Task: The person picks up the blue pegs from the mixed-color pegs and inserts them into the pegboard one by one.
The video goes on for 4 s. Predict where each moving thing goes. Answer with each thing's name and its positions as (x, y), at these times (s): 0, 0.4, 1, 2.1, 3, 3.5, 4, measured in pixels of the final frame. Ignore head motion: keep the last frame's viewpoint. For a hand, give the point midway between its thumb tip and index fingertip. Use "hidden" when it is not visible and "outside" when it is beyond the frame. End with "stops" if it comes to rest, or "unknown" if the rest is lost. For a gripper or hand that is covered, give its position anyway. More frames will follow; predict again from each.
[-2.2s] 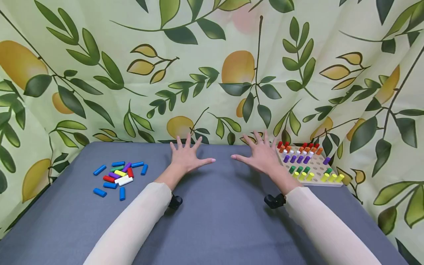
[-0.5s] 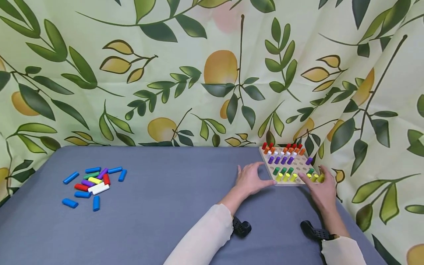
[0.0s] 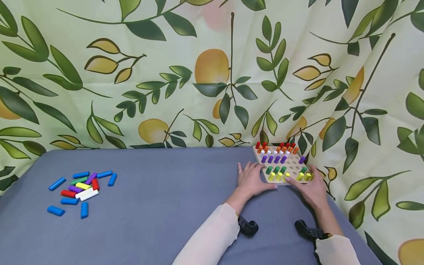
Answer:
wooden pegboard with colored pegs: (283, 164) (280, 164) (278, 164) (270, 163) (261, 166) (256, 166) (247, 167)
left hand: (273, 176) (271, 175) (267, 176) (258, 175) (247, 177) (241, 177) (231, 178)
right hand: (304, 172) (300, 173) (300, 176) (292, 177) (284, 179) (279, 180) (269, 180)

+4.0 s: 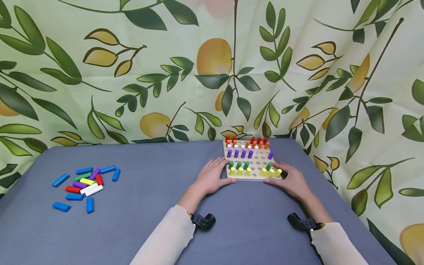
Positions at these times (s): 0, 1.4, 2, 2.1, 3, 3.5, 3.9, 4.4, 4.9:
wooden pegboard with colored pegs: (250, 160) (210, 159) (188, 159) (185, 159) stops
left hand: (235, 171) (191, 172) (167, 173) (164, 173) (162, 174) (146, 168) (127, 163) (120, 167) (122, 169)
right hand: (273, 173) (229, 170) (207, 171) stops

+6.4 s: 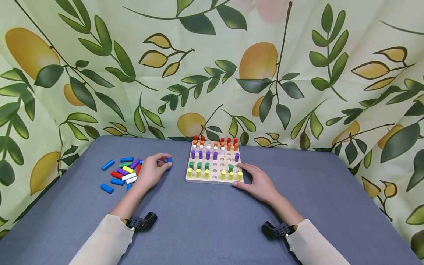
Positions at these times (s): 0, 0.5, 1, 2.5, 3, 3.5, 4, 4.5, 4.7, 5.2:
blue peg: (170, 162) (168, 164) (170, 163) (186, 153) (192, 154) (193, 158) stops
left hand: (171, 160) (170, 161) (171, 161) (186, 147) (191, 149) (191, 152) stops

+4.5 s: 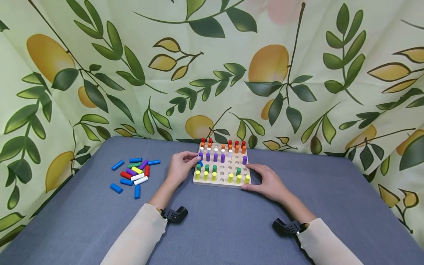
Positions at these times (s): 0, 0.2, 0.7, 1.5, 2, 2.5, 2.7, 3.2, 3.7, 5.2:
left hand: (201, 157) (200, 157) (201, 157) (200, 157) (201, 158) (202, 158) (202, 159) (200, 158) (201, 160) (159, 158)

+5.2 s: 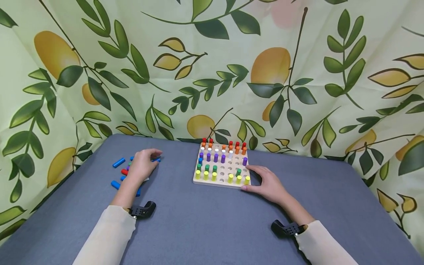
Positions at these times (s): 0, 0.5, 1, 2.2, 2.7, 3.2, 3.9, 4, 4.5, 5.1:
blue peg: (156, 160) (157, 160) (162, 163) (190, 147) (201, 137) (203, 144) (206, 148) (206, 148) (208, 155) (208, 155)
left hand: (160, 156) (162, 156) (165, 163) (193, 149) (204, 138) (206, 142) (208, 145) (209, 148) (211, 152) (209, 156)

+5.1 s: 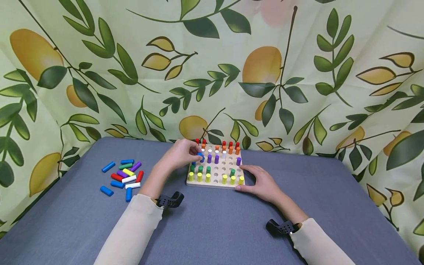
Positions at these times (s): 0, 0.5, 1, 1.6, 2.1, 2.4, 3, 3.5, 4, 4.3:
left hand: (202, 158) (202, 159) (202, 160) (203, 162) (202, 163) (203, 164) (202, 164) (184, 157) (136, 160) (122, 161)

